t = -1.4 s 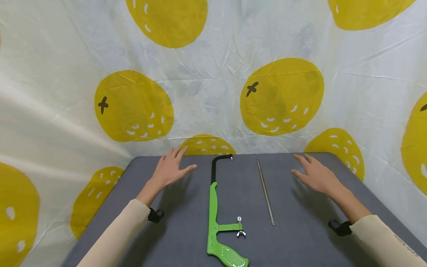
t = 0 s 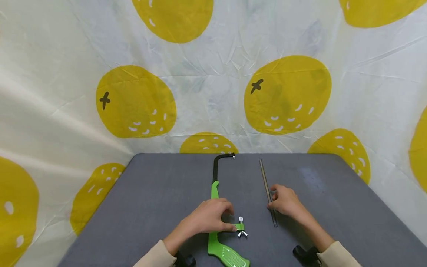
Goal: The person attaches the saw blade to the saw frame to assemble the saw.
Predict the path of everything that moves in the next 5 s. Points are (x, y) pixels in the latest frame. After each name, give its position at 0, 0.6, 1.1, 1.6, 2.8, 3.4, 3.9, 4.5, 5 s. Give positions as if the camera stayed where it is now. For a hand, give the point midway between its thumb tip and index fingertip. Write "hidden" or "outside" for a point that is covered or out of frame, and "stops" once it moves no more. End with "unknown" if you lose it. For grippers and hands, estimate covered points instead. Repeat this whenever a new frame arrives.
thin metal saw blade: (268, 192) (268, 192) (268, 193) (266, 192) (256, 184) (249, 185) (245, 185) (243, 185) (242, 185)
left hand: (239, 225) (235, 234) (234, 232) stops
right hand: (273, 199) (274, 200) (274, 206) (271, 204) (263, 193) (256, 194) (253, 195) stops

